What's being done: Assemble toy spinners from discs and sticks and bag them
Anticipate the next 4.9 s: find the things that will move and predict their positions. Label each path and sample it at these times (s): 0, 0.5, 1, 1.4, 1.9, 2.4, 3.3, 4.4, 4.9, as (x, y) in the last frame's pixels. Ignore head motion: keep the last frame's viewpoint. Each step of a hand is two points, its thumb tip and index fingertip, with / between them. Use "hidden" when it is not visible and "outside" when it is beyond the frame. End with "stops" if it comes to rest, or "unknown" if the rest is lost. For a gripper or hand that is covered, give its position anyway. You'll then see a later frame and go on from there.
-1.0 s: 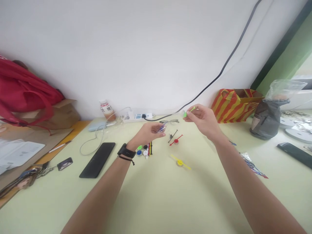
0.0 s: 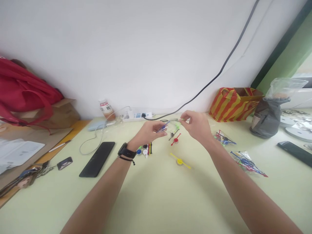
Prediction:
clear zip bag: (170, 129) (171, 129) (168, 127) (162, 126) (167, 134) (169, 139) (169, 141) (167, 139) (169, 138)
green spinner: (177, 124) (176, 131) (170, 132) (170, 134) (170, 135) (173, 141) hidden hidden hidden
red spinner: (176, 140) (176, 140) (176, 140) (175, 140) (196, 123) (187, 113) (170, 139) stops
yellow spinner: (180, 161) (180, 161) (180, 161) (180, 161) (180, 161) (180, 161) (180, 161) (188, 166) (178, 119)
left hand: (169, 134)/(169, 129) (169, 135)/(170, 125) (174, 140)/(175, 127) (169, 129)/(165, 123) (175, 142)/(173, 134) (176, 148)/(173, 142) (175, 148)/(171, 145) (171, 145)/(171, 139) (175, 144)/(172, 143)
right hand: (181, 120)/(181, 121) (182, 120)/(180, 123) (178, 120)/(174, 120) (180, 140)/(174, 139) (194, 121)/(191, 120) (192, 106)/(192, 107) (169, 133)/(172, 138) (182, 159)/(176, 161) (184, 116)/(182, 113)

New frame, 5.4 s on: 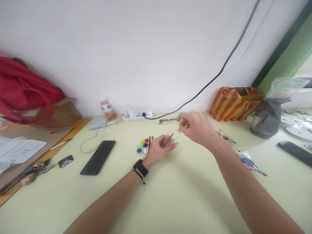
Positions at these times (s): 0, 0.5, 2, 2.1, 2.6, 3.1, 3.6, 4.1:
clear zip bag: (170, 138) (170, 138) (174, 149) (174, 147) (170, 146) (171, 150) (167, 144) (166, 145)
yellow spinner: (179, 129) (176, 130) (176, 147) (177, 149) hidden hidden hidden hidden
left hand: (177, 146)/(172, 144) (177, 146)/(171, 145) (178, 144)/(177, 143) (178, 144)/(178, 141) (175, 141)/(174, 142) (174, 144)/(174, 144) (170, 131)/(173, 130) (169, 131)/(171, 127)
right hand: (185, 126)/(180, 125) (185, 127)/(183, 131) (176, 139)/(176, 142) (177, 138)/(176, 141) (178, 137)/(176, 141) (178, 139)/(177, 142) (174, 143)/(168, 142) (175, 143)/(172, 147)

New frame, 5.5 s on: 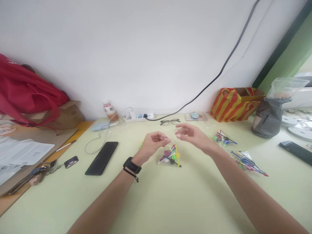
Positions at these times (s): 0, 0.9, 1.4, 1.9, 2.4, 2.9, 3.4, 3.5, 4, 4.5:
clear zip bag: (170, 155) (173, 168) (173, 167) (174, 168) (175, 169) (175, 168) (174, 165) (174, 165) (175, 165) (172, 164)
left hand: (171, 142)/(168, 139) (165, 148)/(166, 146) (166, 147)/(165, 144) (167, 148)/(165, 147) (168, 149)/(166, 147) (169, 151)/(168, 148) (164, 147)/(165, 145) (164, 147)/(165, 144) (166, 149)/(166, 145) (166, 149)/(165, 145)
right hand: (177, 133)/(176, 129) (182, 149)/(180, 147) (181, 149)/(180, 148) (180, 148)/(180, 148) (181, 146)/(179, 148) (179, 149)/(179, 149) (183, 147)/(180, 145) (184, 147)/(180, 145) (183, 146)/(179, 145) (182, 149)/(179, 148)

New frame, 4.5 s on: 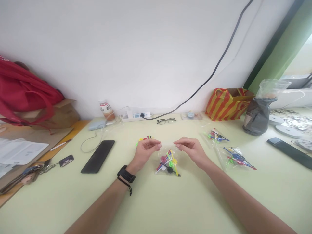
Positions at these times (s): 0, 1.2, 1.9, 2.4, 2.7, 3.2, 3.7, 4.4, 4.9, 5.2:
left hand: (161, 146)/(161, 142) (161, 143)/(161, 144) (163, 146)/(162, 148) (162, 147)/(162, 144) (161, 147)/(162, 144) (162, 147)/(162, 145) (162, 147)/(161, 143) (160, 146)/(161, 144) (165, 148)/(165, 149) (168, 151)/(169, 149)
right hand: (177, 146)/(174, 145) (177, 143)/(175, 144) (176, 144)/(176, 146) (176, 145)/(174, 143) (178, 145)/(174, 145) (176, 146)/(174, 145) (177, 146)/(173, 146) (179, 145)/(175, 145) (176, 148)/(173, 144) (174, 150)/(174, 153)

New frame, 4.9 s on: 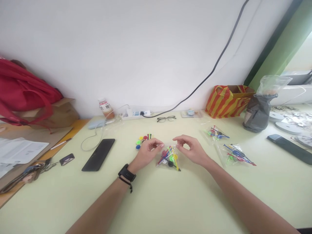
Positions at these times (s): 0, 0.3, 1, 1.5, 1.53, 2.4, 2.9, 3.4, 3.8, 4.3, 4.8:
clear zip bag: (169, 157) (168, 160) (170, 163) (185, 136) (189, 134) (195, 133) (202, 133) stops
large clear bag of spinners: (236, 154) (236, 154) (236, 154) (236, 154) (236, 154) (236, 154) (234, 144) (238, 145) stops
blue disc: (138, 147) (138, 147) hidden hidden hidden hidden hidden hidden (157, 155) hidden hidden
green disc: (138, 142) (138, 142) (138, 142) hidden hidden hidden hidden hidden (163, 151) (164, 147) (163, 147)
yellow disc: (141, 138) (141, 138) (141, 138) hidden hidden hidden hidden hidden (170, 148) stops
red disc: (145, 138) (145, 138) (145, 138) (145, 138) (145, 138) (145, 138) (145, 138) (162, 146) (176, 153) (177, 153) (167, 153)
black disc: hidden (144, 142) (144, 142) (144, 142) (144, 142) (144, 142) (144, 142) (158, 149) (170, 155) (171, 154) (161, 151)
white disc: hidden hidden hidden (144, 147) (144, 147) (144, 147) (144, 147) (157, 155) (168, 161) hidden hidden
red stick: hidden hidden hidden (148, 141) (148, 141) (148, 141) (148, 141) hidden hidden hidden (179, 145)
black stick: hidden hidden hidden (150, 141) (150, 141) (150, 141) (150, 141) (164, 148) (176, 155) (192, 163) (187, 152)
yellow stick: hidden hidden hidden hidden hidden hidden (149, 142) (163, 149) (177, 156) (197, 166) hidden
left hand: (165, 146)/(165, 147) (167, 149)/(168, 147) (165, 150)/(164, 149) (148, 133)/(146, 131) (147, 132)/(145, 131) (151, 135)/(149, 133) (143, 132)/(142, 132) unknown
right hand: (176, 145)/(173, 141) (173, 147)/(173, 151) (176, 152)/(176, 154) (188, 135)/(186, 137) (188, 135)/(186, 137) (196, 137)/(195, 134) (220, 147)/(221, 136) (195, 151)/(192, 135) (172, 170)/(169, 139) (184, 157)/(185, 150) (187, 151)/(184, 150)

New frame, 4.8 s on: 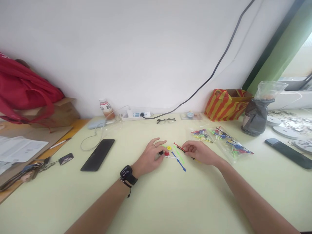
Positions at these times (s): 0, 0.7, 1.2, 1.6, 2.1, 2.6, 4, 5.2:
yellow disc: (169, 148) (169, 148) (169, 148) (169, 148) (167, 151) (170, 159) stops
red disc: (167, 154) hidden hidden hidden hidden hidden (161, 143) (160, 144)
black disc: (161, 153) (155, 147) stops
black stick: (187, 154) (183, 152) (183, 152) (176, 148) (182, 146) hidden (180, 143) (180, 143)
blue stick: (179, 162) (179, 162) (179, 156) (174, 155) (183, 149) hidden hidden (189, 150)
green stick: (179, 155) (179, 155) (179, 155) (180, 151) (180, 147) hidden hidden (183, 146)
white stick: (171, 157) (169, 168) (174, 159) (176, 154) (178, 150) (177, 148) hidden hidden
yellow stick: hidden hidden (192, 154) (174, 157) (186, 150) (179, 144) (173, 155) (174, 157)
left hand: (161, 155)/(168, 155) (166, 165)/(168, 168) (173, 170)/(177, 168) (167, 156)/(173, 155) (164, 154)/(169, 151) (171, 163)/(172, 161) (162, 149)/(160, 155) (173, 169)/(172, 162)
right hand: (186, 153)/(183, 151) (192, 155)/(191, 157) (190, 149)/(191, 152) (178, 159)/(178, 160) (188, 152)/(190, 155) (184, 149)/(177, 147) (176, 152)/(177, 152) (173, 157)/(176, 160)

